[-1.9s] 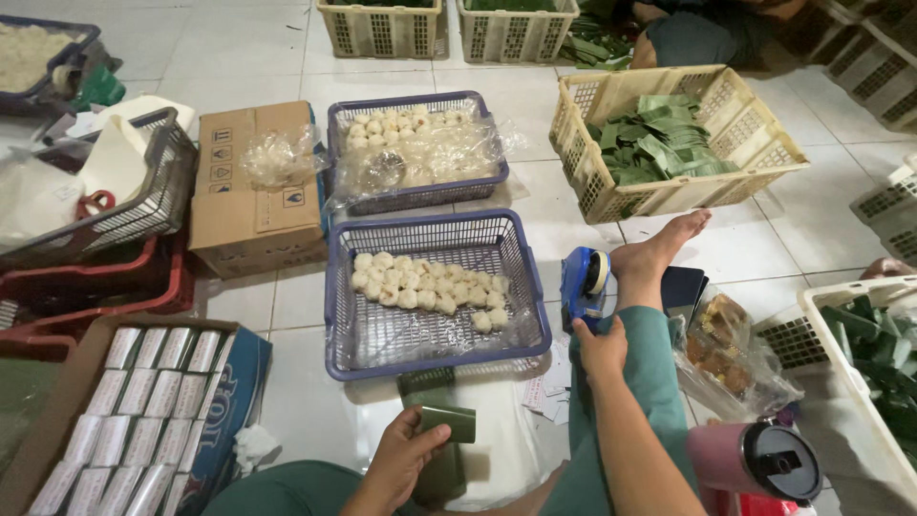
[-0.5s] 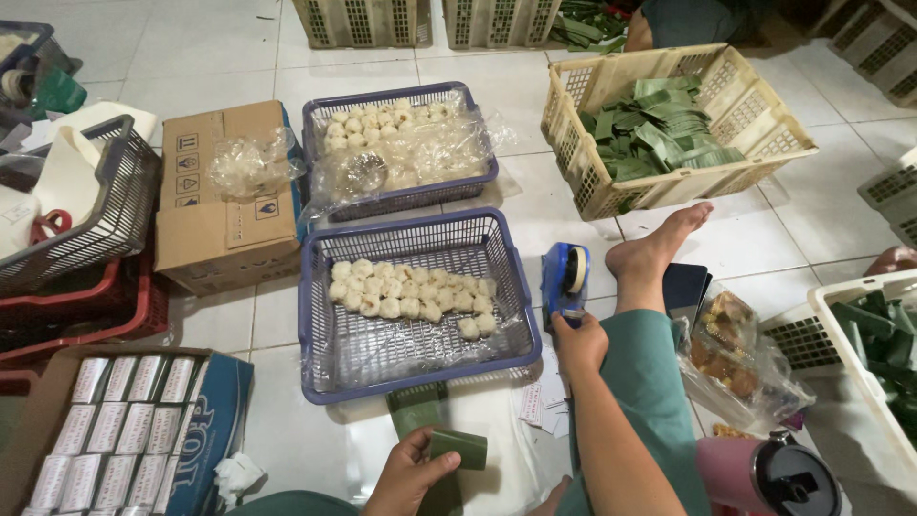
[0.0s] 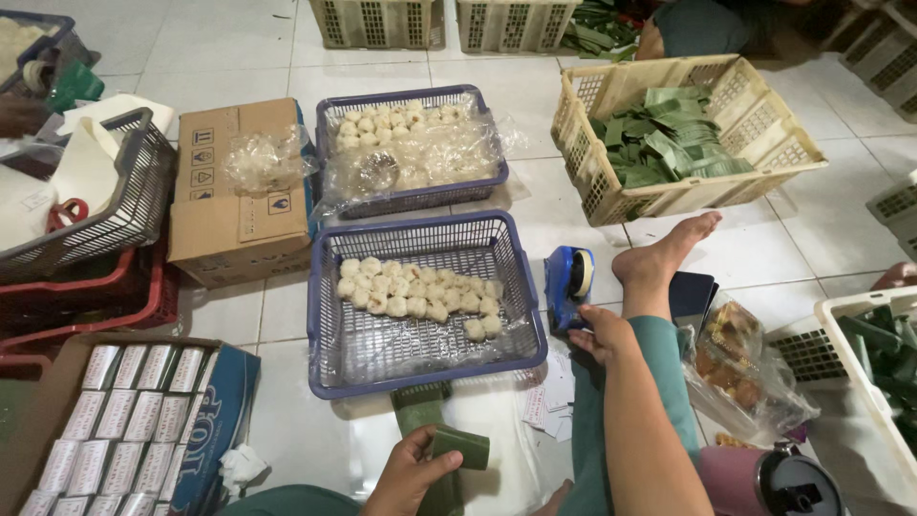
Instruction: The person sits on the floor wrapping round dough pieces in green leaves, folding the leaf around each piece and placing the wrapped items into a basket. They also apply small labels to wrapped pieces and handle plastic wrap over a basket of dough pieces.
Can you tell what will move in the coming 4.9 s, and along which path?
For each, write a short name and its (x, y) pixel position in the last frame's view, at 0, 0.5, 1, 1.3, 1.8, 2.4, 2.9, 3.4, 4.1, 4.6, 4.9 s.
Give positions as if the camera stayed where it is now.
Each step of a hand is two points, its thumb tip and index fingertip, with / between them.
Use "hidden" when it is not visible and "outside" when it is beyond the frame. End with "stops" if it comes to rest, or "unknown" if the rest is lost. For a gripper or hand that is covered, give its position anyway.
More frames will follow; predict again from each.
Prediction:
labelled leaf-wrapped packet: (460, 447) (458, 445) (455, 435) (463, 440) (464, 453) (456, 438) (456, 444) (460, 462) (459, 472) (365, 440) (196, 370)
left hand: (455, 455)/(453, 432) (455, 453)/(454, 430) (454, 441)/(449, 421) (464, 442)/(456, 420) (468, 461)/(455, 426) (454, 460)/(453, 436) (454, 463)/(448, 436) (468, 476)/(458, 439) (460, 505)/(454, 437) (390, 445)/(372, 405) (224, 373)/(189, 372)
right hand: (580, 301)/(576, 299) (577, 316)/(572, 315) (563, 349)/(576, 334) (484, 431)/(496, 384) (487, 436)/(492, 377) (488, 437)/(489, 393) (469, 443)/(488, 402) (493, 453)/(478, 411) (481, 489)/(472, 425) (479, 469)/(468, 401) (497, 446)/(486, 398)

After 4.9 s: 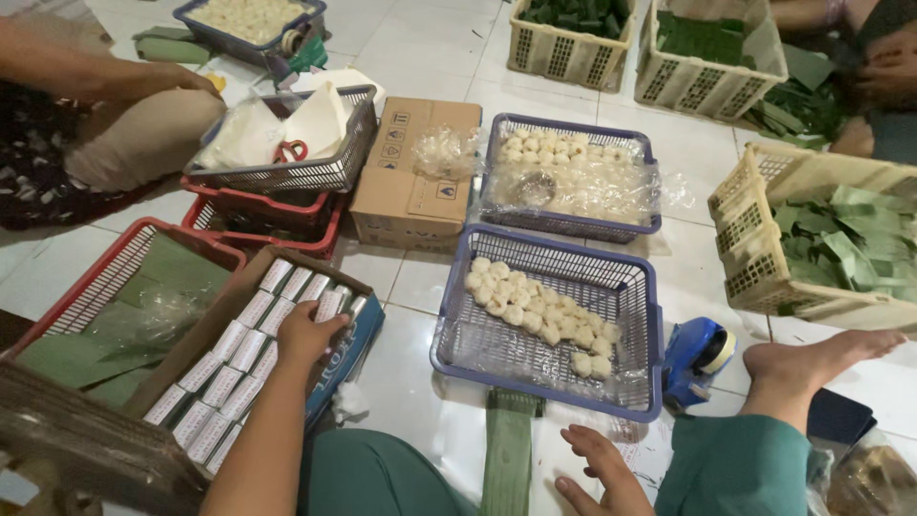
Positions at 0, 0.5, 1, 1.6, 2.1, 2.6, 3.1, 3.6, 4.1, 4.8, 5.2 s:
translucent plastic sheet: hidden hidden (550, 481) (546, 484) (492, 465) (607, 444) (584, 356) (578, 352) (577, 371) (523, 430) (525, 441)
round dough piece: (582, 364) (582, 364) (582, 364) (582, 364) (582, 364) (582, 364) (578, 369) (574, 373) (570, 378) (526, 452) (533, 465)
left hand: (346, 315)/(318, 304) (348, 308)/(325, 296) (529, 470)/(518, 448) (549, 461)/(541, 456) (508, 407)/(505, 414) (521, 439)/(522, 452) (561, 513)/(562, 502) outside/(543, 503) (520, 438)/(506, 399) (501, 409)/(533, 403) (508, 424)/(538, 424)
right hand: (560, 483)/(563, 431) (571, 483)/(585, 442) (560, 472)/(586, 479) (565, 463)/(555, 461) (550, 465)/(575, 456) (659, 416)/(641, 397) (564, 376)/(568, 364) (568, 355)/(571, 352) (581, 396)/(568, 367) (536, 466)/(554, 401) (524, 486)/(539, 449)

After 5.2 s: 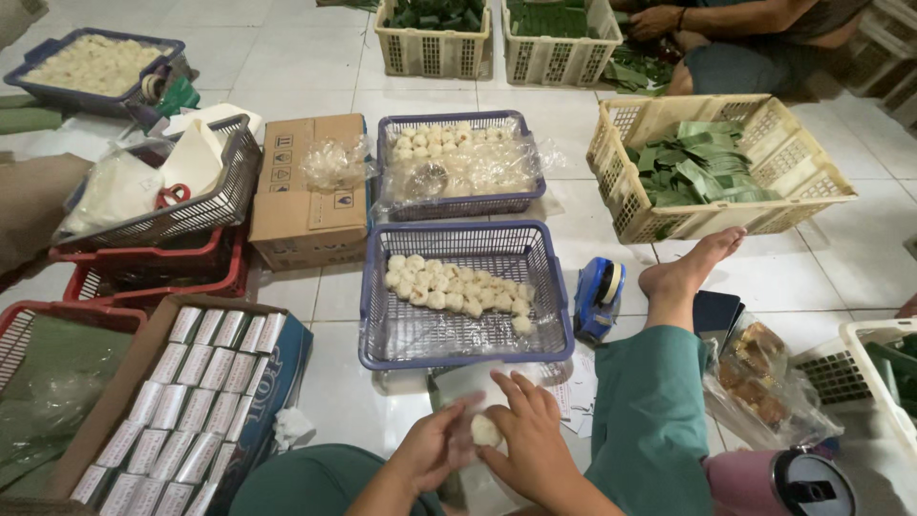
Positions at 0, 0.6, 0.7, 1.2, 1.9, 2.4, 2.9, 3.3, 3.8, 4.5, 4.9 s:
translucent plastic sheet: (476, 411) (470, 411) (470, 412) (485, 421) (480, 427) (471, 423) (491, 421) (500, 424) (502, 425) (480, 395) (470, 398)
round dough piece: (484, 429) (471, 403) (470, 404) (489, 430) (483, 436) (489, 432) (494, 428) (502, 428) (504, 428) (482, 402) (471, 404)
green banana leaf strip: (456, 396) (456, 396) (456, 396) (456, 396) (456, 396) (456, 396) (461, 433) (464, 432) (462, 434) (480, 422) (476, 426)
left hand: (458, 402)/(487, 394) (443, 391)/(474, 385) (442, 389)/(472, 383) (455, 410)/(488, 408) (487, 430)/(489, 422) (463, 417)/(475, 407) (466, 405)/(445, 406) (460, 417)/(437, 419) (436, 409)/(429, 409) (458, 404)/(467, 397) (449, 398)/(474, 395)
right hand: (481, 450)/(486, 413) (510, 472)/(495, 458) (497, 480)/(496, 472) (503, 390)/(505, 391) (492, 406)/(494, 398) (494, 450)/(485, 417) (498, 433)/(496, 421) (514, 416)/(502, 415) (509, 422)/(502, 413) (486, 412)/(486, 397) (478, 415)/(481, 397)

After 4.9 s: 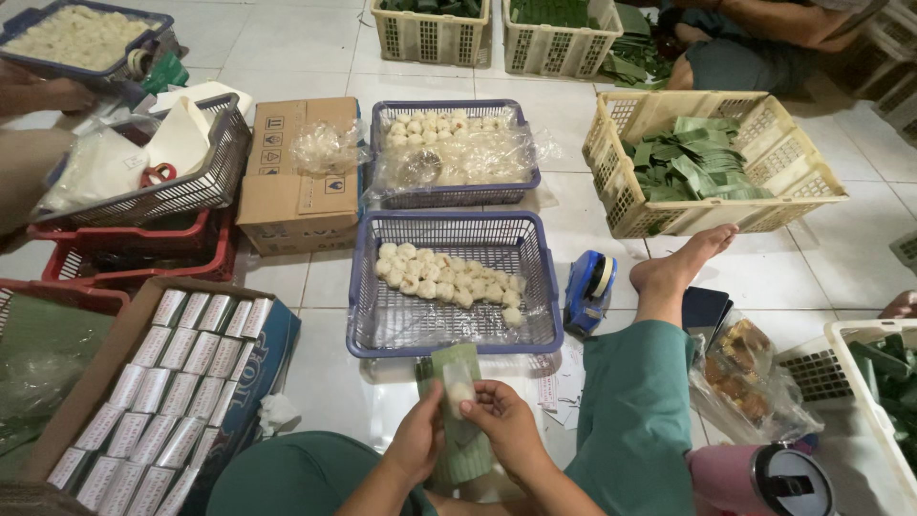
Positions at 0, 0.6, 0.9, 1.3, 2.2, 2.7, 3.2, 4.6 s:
translucent plastic sheet: (458, 388) (471, 420) (465, 414) (466, 409) (486, 418) hidden hidden hidden
round dough piece: (460, 394) (473, 429) (466, 422) hidden hidden hidden hidden hidden
green banana leaf strip: (463, 416) (471, 442) (468, 441) (471, 448) (485, 425) (490, 422) (483, 430) (475, 417)
left hand: (438, 388)/(463, 385) (473, 415)/(479, 396) (464, 408)/(478, 398) (465, 415)/(477, 407) (483, 430)/(492, 422) (490, 438)/(496, 422) (476, 430)/(483, 420) (471, 431)/(474, 402)
right hand: (466, 405)/(470, 387) (495, 372)/(481, 370) (502, 413)/(485, 380) (484, 462)/(449, 444) (481, 463)/(481, 436) (500, 431)/(507, 413) (498, 434)/(493, 424) (488, 419)/(479, 403)

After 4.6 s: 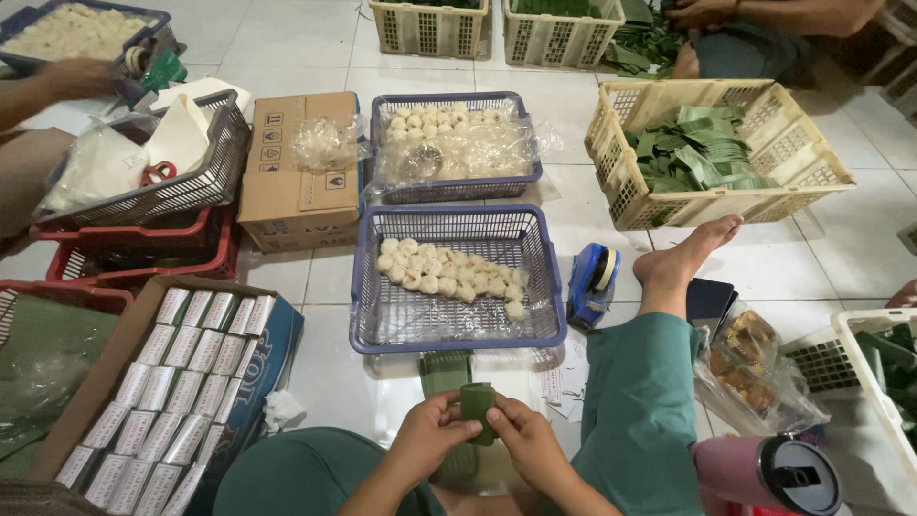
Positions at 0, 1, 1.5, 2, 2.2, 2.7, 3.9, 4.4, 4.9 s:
green banana leaf strip: (479, 411) (480, 414) (498, 413) (491, 415) (485, 414) (469, 411) (467, 416) (451, 417) (456, 414)
clear outer wrapper film: hidden hidden (403, 416) (400, 414) (398, 412) (461, 426) (465, 424) (451, 421) (456, 418)
left hand: (475, 426)/(478, 396) (466, 413)/(471, 393) (394, 371)/(376, 374) (389, 374)/(358, 359) (386, 379)/(354, 352) (460, 426)/(453, 418) (464, 420)/(463, 398) (453, 417)/(440, 391) (456, 417)/(443, 390)
right hand: (492, 414)/(482, 397) (492, 421)/(485, 408) (509, 415)/(499, 408) (501, 419)/(492, 411) (498, 418)/(488, 410) (484, 415)/(474, 409) (481, 421)/(469, 410) (537, 380)/(560, 377) (556, 373)/(563, 366)

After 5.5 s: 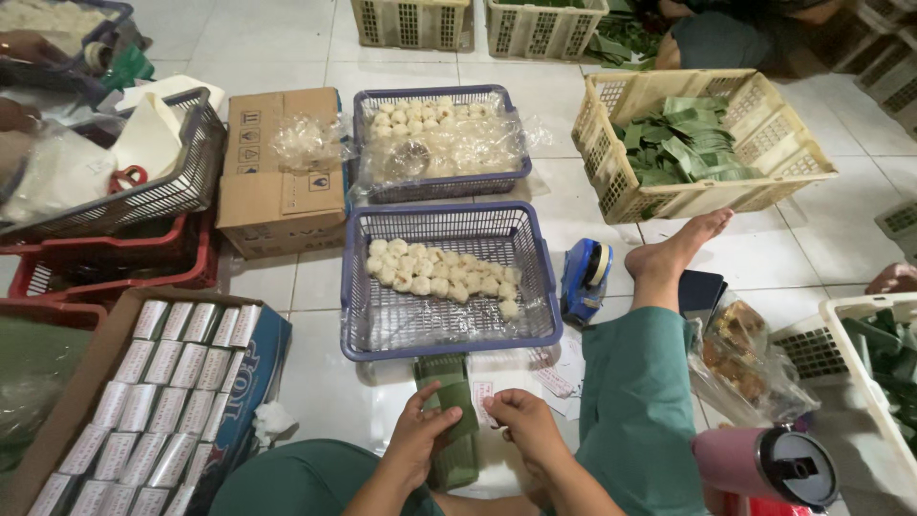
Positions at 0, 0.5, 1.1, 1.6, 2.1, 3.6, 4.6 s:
green banana leaf strip: (457, 409) (456, 412) (452, 414) (451, 413) (456, 417) (459, 432) (472, 426)
small printed paper label: (486, 401) (467, 412) (463, 414) (461, 412) (457, 420) (461, 436) hidden
clear outer wrapper film: (457, 413) (459, 413) (455, 414) (454, 413) (467, 391) (471, 424) (472, 424)
left hand: (455, 412)/(439, 386) (458, 414)/(439, 384) (461, 414)/(440, 381) (462, 413)/(440, 379) (464, 418)/(461, 399) (458, 419)/(463, 412) (467, 443)/(465, 413)
right hand: (489, 402)/(491, 409) (477, 412)/(477, 411) (474, 417)/(478, 415) (471, 419)/(478, 421) (480, 410)/(470, 401) (478, 435)/(491, 407) (481, 441)/(485, 405)

